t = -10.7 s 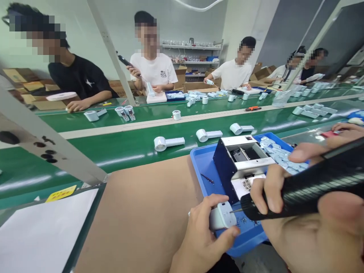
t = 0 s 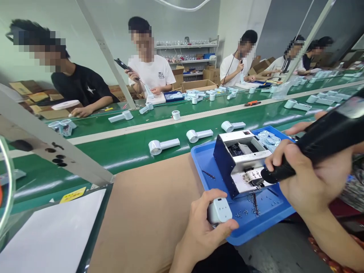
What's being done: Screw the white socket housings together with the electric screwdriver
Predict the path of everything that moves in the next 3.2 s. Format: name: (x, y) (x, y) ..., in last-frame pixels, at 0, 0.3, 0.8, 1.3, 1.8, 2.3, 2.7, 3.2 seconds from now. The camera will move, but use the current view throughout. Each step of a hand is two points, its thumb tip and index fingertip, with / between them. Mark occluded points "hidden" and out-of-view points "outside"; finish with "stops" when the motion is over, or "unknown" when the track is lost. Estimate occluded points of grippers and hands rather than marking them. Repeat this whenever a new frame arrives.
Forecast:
black electric screwdriver: (321, 140) (305, 139) (326, 136) (331, 142) (333, 138) (322, 131) (286, 153) (325, 149)
left hand: (237, 222)/(227, 199) (237, 221)/(226, 199) (229, 220)/(221, 199) (231, 220)/(220, 198) (226, 218)/(220, 198) (234, 223)/(224, 197) (241, 229)/(231, 200) (235, 221)/(225, 197)
right hand: (275, 146)/(317, 118) (267, 151)/(288, 140) (276, 148)/(312, 124) (276, 153)/(303, 134) (284, 154)/(312, 131) (267, 151)/(294, 112) (254, 163)/(279, 128) (259, 162)/(286, 132)

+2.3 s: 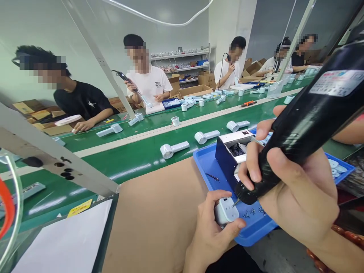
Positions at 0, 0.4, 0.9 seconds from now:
black electric screwdriver: (304, 125) (278, 148) (308, 141)
left hand: (241, 221)/(230, 198) (249, 226)/(236, 199) (242, 219)/(230, 197)
right hand: (261, 147)/(280, 111) (251, 159)/(270, 125) (254, 157)/(276, 129)

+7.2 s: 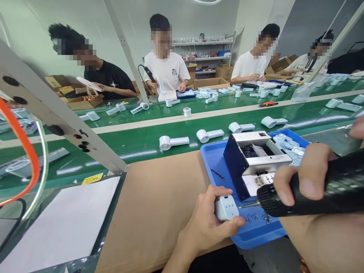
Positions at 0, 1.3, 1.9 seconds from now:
black electric screwdriver: (324, 188) (323, 178) (345, 156)
left hand: (247, 225)/(230, 195) (246, 226)/(235, 197) (238, 226)/(231, 197)
right hand: outside outside/(346, 128) (347, 159)/(348, 134)

